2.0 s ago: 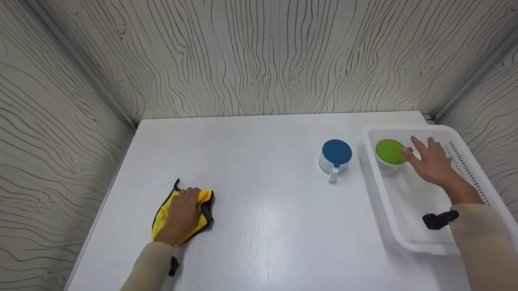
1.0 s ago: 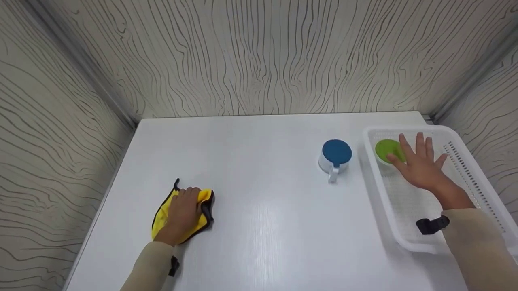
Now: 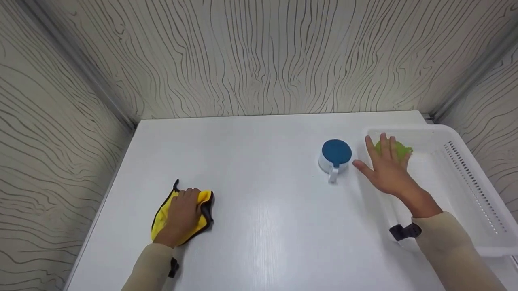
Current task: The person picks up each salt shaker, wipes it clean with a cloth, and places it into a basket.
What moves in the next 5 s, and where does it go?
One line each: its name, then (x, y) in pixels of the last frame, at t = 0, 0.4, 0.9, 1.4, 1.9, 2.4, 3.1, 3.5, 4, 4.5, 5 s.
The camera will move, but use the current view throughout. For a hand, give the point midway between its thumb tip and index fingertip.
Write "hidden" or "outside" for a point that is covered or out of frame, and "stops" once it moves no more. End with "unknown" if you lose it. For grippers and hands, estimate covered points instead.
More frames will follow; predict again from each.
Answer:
right hand: (365, 157) (349, 157) (339, 166) (340, 173) (343, 173) (348, 173) (354, 172) stops

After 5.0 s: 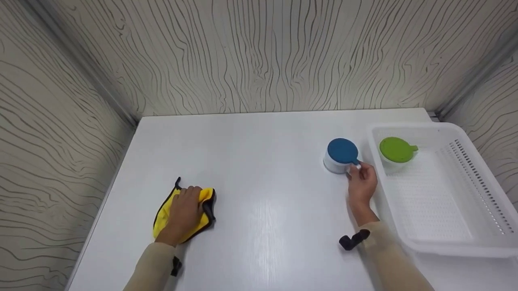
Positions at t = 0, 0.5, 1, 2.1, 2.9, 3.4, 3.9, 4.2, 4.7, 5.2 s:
clear shaker with blue lid: (341, 156) (340, 157) (337, 160) (319, 163) (315, 167) (313, 168) stops
yellow cloth with black trim: (187, 213) (187, 213) (187, 213) (187, 213) (187, 213) (187, 213) (187, 216) (187, 209) (195, 209) (210, 206)
left hand: (210, 204) (210, 204) (210, 204) (210, 204) (210, 203) (200, 204) (186, 210) (187, 205) (196, 200) (210, 201)
right hand: (359, 172) (359, 173) (357, 174) (344, 174) (341, 177) stops

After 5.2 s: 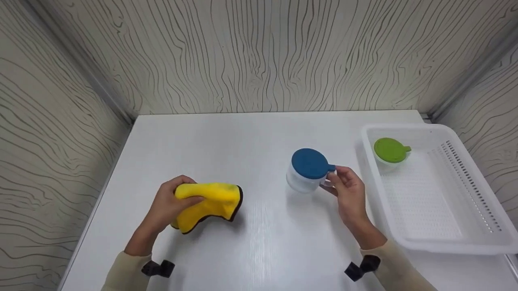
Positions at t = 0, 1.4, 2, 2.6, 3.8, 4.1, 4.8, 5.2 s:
clear shaker with blue lid: (308, 170) (298, 174) (296, 172) (286, 170) (292, 168) (296, 169) (300, 176) (297, 180)
yellow cloth with black trim: (207, 204) (253, 212) (268, 211) (282, 212) (280, 212) (276, 212) (256, 206) (248, 199)
left hand: (207, 200) (260, 201) (295, 195) (318, 191) (312, 196) (308, 196) (287, 184) (282, 179)
right hand: (334, 178) (325, 181) (321, 181) (319, 185) (321, 184) (323, 183) stops

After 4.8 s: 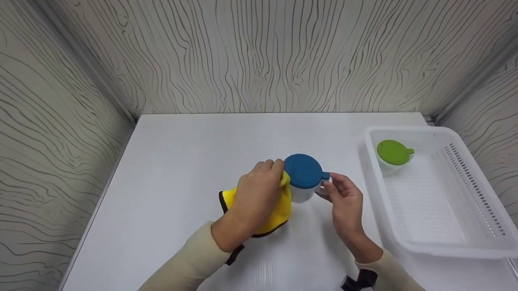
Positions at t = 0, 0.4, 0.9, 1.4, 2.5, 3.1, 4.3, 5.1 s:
clear shaker with blue lid: (303, 177) (299, 181) (298, 182) (301, 178) (291, 174) (291, 173) (305, 169) (309, 176)
yellow cloth with black trim: (259, 207) (250, 199) (248, 196) (250, 208) (293, 214) (292, 212) (279, 209) (262, 202)
left hand: (289, 185) (284, 180) (281, 177) (285, 189) (326, 203) (326, 202) (310, 201) (298, 193)

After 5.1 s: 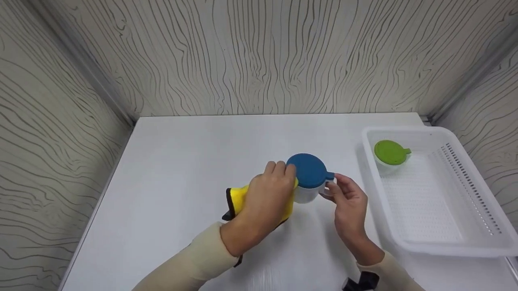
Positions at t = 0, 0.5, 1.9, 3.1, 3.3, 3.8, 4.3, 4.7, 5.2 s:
clear shaker with blue lid: (307, 177) (305, 180) (306, 177) (294, 172) (294, 170) (297, 169) (303, 169) (310, 174) (309, 178)
yellow cloth with black trim: (261, 204) (253, 197) (260, 216) (295, 214) (295, 212) (294, 212) (286, 213) (277, 211) (264, 206)
left hand: (296, 194) (287, 185) (293, 199) (327, 201) (326, 200) (325, 201) (316, 204) (307, 198) (292, 192)

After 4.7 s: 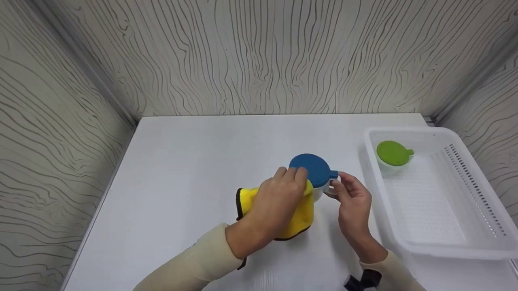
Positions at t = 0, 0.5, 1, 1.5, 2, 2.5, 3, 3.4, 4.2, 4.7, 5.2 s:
clear shaker with blue lid: (312, 175) (311, 178) (306, 183) (306, 183) (300, 189) (300, 191) (299, 192) (297, 194) (293, 200) (294, 200) (296, 196)
yellow cloth with black trim: (278, 211) (266, 206) (254, 195) (253, 189) (253, 187) (253, 184) (253, 179) (258, 168) (273, 157) (273, 161) (262, 169)
left hand: (309, 199) (293, 192) (285, 182) (284, 181) (287, 181) (288, 182) (291, 181) (299, 179) (319, 182) (318, 184) (305, 178)
right hand: (339, 184) (340, 185) (336, 187) (337, 187) (331, 190) (330, 191) stops

